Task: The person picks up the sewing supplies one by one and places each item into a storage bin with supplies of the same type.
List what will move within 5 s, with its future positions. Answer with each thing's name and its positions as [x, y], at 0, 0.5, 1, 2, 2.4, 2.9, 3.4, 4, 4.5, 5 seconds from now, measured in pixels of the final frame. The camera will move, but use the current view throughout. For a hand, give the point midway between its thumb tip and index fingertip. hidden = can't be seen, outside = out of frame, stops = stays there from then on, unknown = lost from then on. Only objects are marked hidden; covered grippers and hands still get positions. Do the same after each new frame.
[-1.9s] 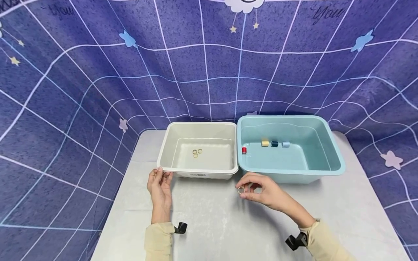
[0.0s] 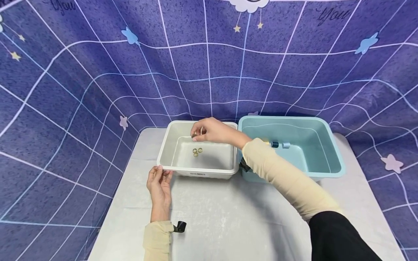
metal ring thimble: [194, 138] [194, 137] [195, 136] [198, 143] [198, 146] [199, 149] [199, 151] [197, 151] [198, 153] [201, 155]
right hand: [188, 139] [189, 137] [190, 136] [196, 144] [200, 146] [201, 150] [199, 150] [198, 152] [198, 154] [199, 150]

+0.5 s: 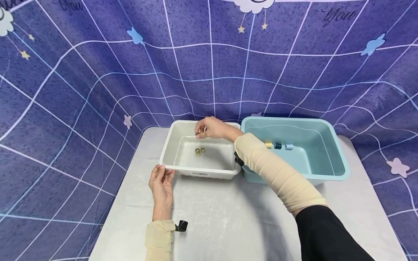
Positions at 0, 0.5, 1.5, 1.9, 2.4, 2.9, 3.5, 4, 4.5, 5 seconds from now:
metal ring thimble: [197, 137] [198, 136] [201, 143] [201, 146] [201, 149] [202, 151] [200, 151] [201, 152] [203, 155] [203, 155]
right hand: [192, 136] [193, 136] [198, 144] [203, 146] [204, 150] stops

